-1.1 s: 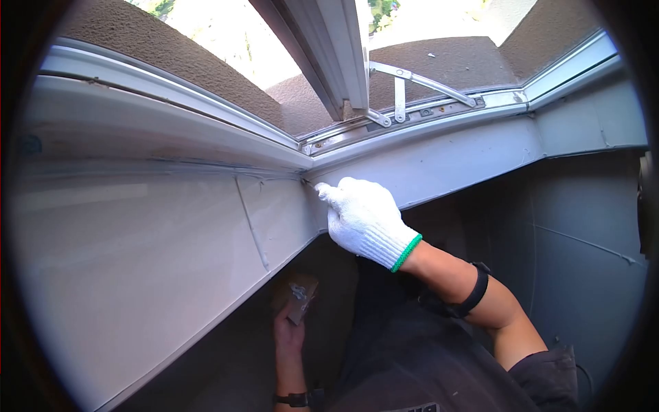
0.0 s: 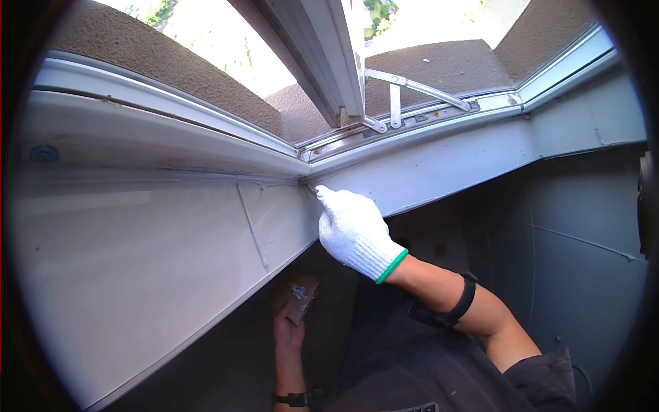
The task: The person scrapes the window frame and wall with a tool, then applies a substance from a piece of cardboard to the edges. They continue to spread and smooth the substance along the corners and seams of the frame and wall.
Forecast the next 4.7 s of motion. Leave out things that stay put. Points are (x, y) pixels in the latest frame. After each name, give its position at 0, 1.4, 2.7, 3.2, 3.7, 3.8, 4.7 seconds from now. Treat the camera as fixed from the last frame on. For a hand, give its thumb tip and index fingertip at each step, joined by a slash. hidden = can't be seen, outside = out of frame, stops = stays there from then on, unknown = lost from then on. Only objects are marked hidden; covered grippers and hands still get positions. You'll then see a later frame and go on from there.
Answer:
torn brown cardboard piece: (298, 296) (299, 297) (313, 298) (293, 293) (290, 299) stops
thin metal scraper tool: (314, 192) (238, 228) (347, 326) (393, 269) (378, 252) (378, 239) (314, 179)
left hand: (289, 302)/(288, 290) (288, 301)/(288, 289) (307, 308)/(305, 290) (288, 302)/(286, 290) (285, 307)/(284, 298) (283, 307)/(282, 299) (288, 305)/(288, 296)
right hand: (327, 215)/(323, 195) (245, 228)/(262, 263) (375, 335)/(358, 325) (411, 280)/(400, 268) (401, 268)/(388, 251) (403, 257)/(390, 238) (340, 197)/(330, 182)

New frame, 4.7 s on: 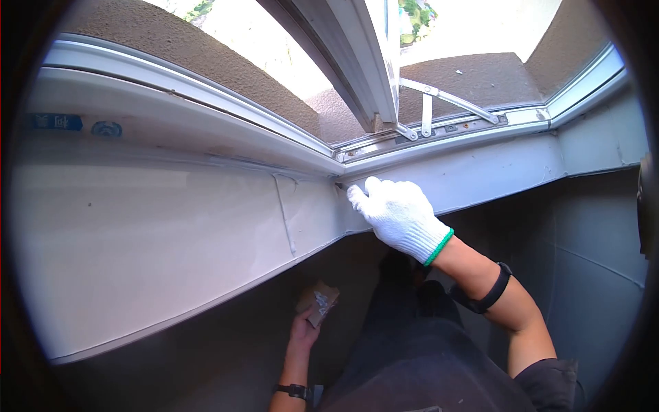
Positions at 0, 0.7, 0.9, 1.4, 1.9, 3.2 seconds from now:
torn brown cardboard piece: (318, 302) (319, 300) (319, 301) (319, 298) (321, 297) (490, 303)
thin metal scraper tool: (345, 187) (361, 182) (401, 172) (530, 147) (548, 141) (570, 308)
left hand: (311, 307)/(313, 298) (310, 306)/(312, 298) (311, 306)/(314, 297) (310, 302)/(313, 294) (312, 300)/(317, 292) (482, 310)/(487, 286)
right hand: (369, 207)/(360, 191) (380, 201)/(374, 186) (419, 193)/(414, 178) (546, 166)/(539, 151) (557, 162)/(556, 158) (574, 321)/(577, 310)

